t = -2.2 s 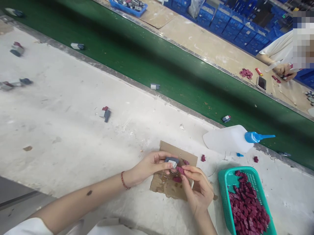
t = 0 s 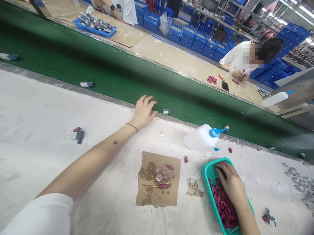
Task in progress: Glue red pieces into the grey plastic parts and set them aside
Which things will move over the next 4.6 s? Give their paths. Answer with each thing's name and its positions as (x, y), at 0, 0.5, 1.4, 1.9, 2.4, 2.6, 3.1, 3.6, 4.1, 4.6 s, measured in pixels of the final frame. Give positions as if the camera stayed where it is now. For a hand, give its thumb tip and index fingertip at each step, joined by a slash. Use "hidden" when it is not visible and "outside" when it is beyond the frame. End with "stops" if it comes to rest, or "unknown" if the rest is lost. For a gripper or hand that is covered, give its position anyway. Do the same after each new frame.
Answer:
grey plastic part: (208, 151) (238, 136) stops
grey plastic part: (167, 112) (172, 113) (147, 162) (148, 167) (148, 167) (148, 169) (154, 171) (158, 112) (169, 111) (169, 111)
grey plastic part: (87, 84) (87, 84) (87, 84) (87, 84) (87, 84) (87, 84) (87, 84) (87, 84) (155, 108) (145, 150)
small red plastic piece: (216, 150) (242, 138) stops
small red plastic piece: hidden (180, 177) (153, 175) (156, 166) (150, 165) (151, 167) (160, 171) (164, 111) (174, 111) (174, 111)
small red plastic piece: hidden hidden hidden hidden hidden hidden hidden hidden (209, 181) (161, 175)
left hand: (156, 111)/(157, 105) (172, 115)/(175, 109) (152, 165)/(155, 159) (152, 168)/(153, 168) (153, 170)/(154, 169) (153, 171)/(154, 170) (154, 171)/(158, 170) (160, 112)/(161, 110) (155, 107)/(157, 104) (156, 153)/(154, 151)
right hand: (217, 168)/(214, 167) (180, 179)/(180, 180) (159, 173)/(158, 178) (164, 165)/(164, 169) (157, 164)/(157, 169) (155, 165)/(156, 171) (182, 174)/(177, 177) (217, 180)/(215, 183) (210, 177)/(203, 173) (163, 176)/(161, 178)

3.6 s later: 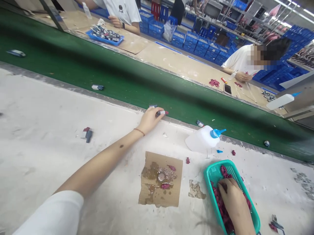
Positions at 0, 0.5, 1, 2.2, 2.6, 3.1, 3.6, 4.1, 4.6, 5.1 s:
grey plastic part: (160, 114) (217, 131) stops
grey plastic part: (153, 106) (158, 110) (152, 149) (154, 172) (153, 171) (155, 169) (143, 102) (155, 109) stops
grey plastic part: (98, 87) (98, 87) (98, 87) (98, 87) (98, 87) (98, 87) (98, 87) (168, 110) (157, 147) (144, 158)
small red plastic piece: (166, 113) (176, 112) (176, 112) (176, 112) (176, 112) (176, 112) (176, 112) (176, 112) (176, 112) hidden
small red plastic piece: hidden (210, 181) (161, 174) (156, 166) (155, 166) (158, 165) (145, 101) (150, 104) (160, 109) (160, 109)
small red plastic piece: hidden hidden hidden hidden hidden hidden hidden (219, 181) (179, 172) (162, 168)
left hand: (162, 114)/(164, 112) (158, 110)/(160, 107) (158, 152)/(156, 151) (157, 172)/(155, 181) (158, 172)/(156, 181) (158, 173)/(161, 176) (143, 103)/(144, 99) (164, 110)/(166, 109) (161, 151)/(161, 150) (155, 164)/(155, 160)
right hand: (220, 182)/(217, 186) (211, 177)/(205, 174) (165, 176)/(163, 179) (167, 172)/(165, 173) (163, 174)/(161, 175) (167, 176)/(160, 173) (222, 184)/(218, 180) (219, 181)/(215, 177) (182, 173)/(179, 173) (167, 169)/(167, 170)

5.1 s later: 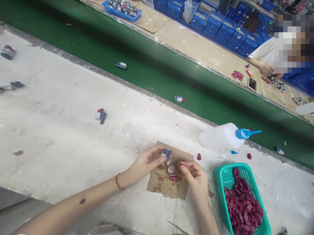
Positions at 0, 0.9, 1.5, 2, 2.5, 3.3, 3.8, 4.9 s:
grey plastic part: (166, 154) (161, 153) (167, 166) (167, 167) (173, 153) (178, 89) stops
grey plastic part: (122, 65) (122, 65) (122, 65) (122, 65) (122, 65) (177, 93) (177, 101) (165, 154)
small red plastic piece: (182, 167) (166, 165) (179, 166) (172, 166) (182, 153) (185, 87) stops
small red plastic piece: hidden hidden hidden hidden hidden hidden (264, 205) (172, 166)
left hand: (169, 158)/(168, 154) (168, 164)/(169, 152) (170, 170)/(171, 173) (170, 172)/(171, 176) (170, 157)/(172, 156) (174, 99)/(177, 94) (174, 99)/(176, 100) (166, 159)/(167, 157)
right hand: (180, 165)/(179, 165) (171, 171)/(169, 178) (184, 168)/(183, 172) (177, 170)/(175, 176) (203, 175)/(197, 171) (225, 189)/(219, 189) (244, 196)/(232, 188) (173, 169)/(169, 173)

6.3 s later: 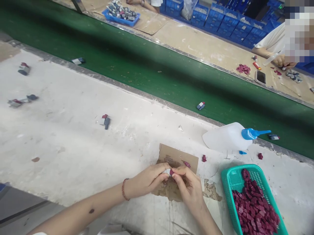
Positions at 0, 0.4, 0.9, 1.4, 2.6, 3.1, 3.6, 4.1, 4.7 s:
grey plastic part: (167, 172) (176, 120) (298, 147) stops
small red plastic piece: (172, 172) (184, 121) (196, 102) stops
left hand: (169, 173)/(168, 181) (178, 123)/(181, 119) (192, 172)/(205, 158) (202, 234)/outside outside (171, 183)/(190, 165) (164, 166)/(185, 149) (170, 181)/(192, 157) (167, 157)/(187, 151)
right hand: (174, 172)/(170, 175) (195, 165)/(190, 160) (198, 168)/(191, 160) unknown

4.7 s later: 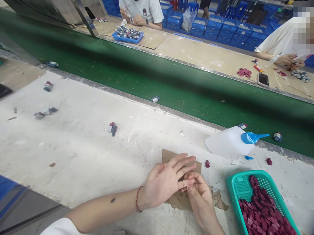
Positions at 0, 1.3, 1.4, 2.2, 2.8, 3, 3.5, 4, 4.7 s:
grey plastic part: (156, 99) (156, 99) (156, 99) (192, 113) (188, 123) (180, 141) (167, 163) (163, 159) (167, 163)
small red plastic piece: hidden hidden hidden hidden (251, 183) (254, 182) (211, 182) (186, 178) (179, 175)
left hand: (168, 162)/(187, 156) (179, 231)/(199, 187) (177, 223)/(197, 183) (189, 117)/(191, 111) (189, 118)/(191, 117) (183, 141)/(182, 136) (173, 162)/(171, 157) (169, 159)/(167, 151) (173, 172)/(173, 160)
right hand: (189, 184)/(187, 179) (190, 185)/(182, 180) (190, 184)/(184, 178) (246, 193)/(240, 186) (250, 184)/(246, 182) (255, 185)/(248, 182) (213, 181)/(205, 175) (184, 179)/(180, 177) (180, 180)/(174, 180)

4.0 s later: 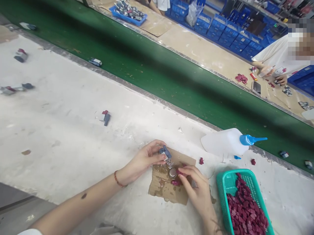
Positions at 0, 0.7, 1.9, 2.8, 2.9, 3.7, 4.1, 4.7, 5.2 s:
grey plastic part: (165, 154) (168, 158) (173, 167) (175, 171) (176, 172) (192, 106) (200, 114) stops
grey plastic part: (96, 62) (96, 62) (96, 62) (96, 62) (96, 62) (96, 62) (169, 98) (180, 132) (167, 157)
small red plastic piece: (181, 173) (174, 170) (182, 170) (179, 173) (181, 173) (198, 107) (205, 116) stops
small red plastic piece: hidden hidden hidden hidden hidden hidden (236, 193) (199, 176) (174, 172)
left hand: (169, 155)/(166, 147) (172, 168)/(171, 156) (172, 170)/(175, 169) (172, 175)/(177, 172) (173, 176)/(178, 173) (180, 106)/(183, 101) (166, 98)/(166, 97) (172, 125)/(172, 122) (171, 162)/(173, 155)
right hand: (181, 175)/(177, 173) (177, 175)/(170, 174) (183, 171)/(181, 169) (180, 175)/(174, 172) (181, 176)/(174, 172) (226, 194)/(224, 197) (239, 193)/(233, 190) (202, 178)/(197, 174) (177, 175)/(171, 173)

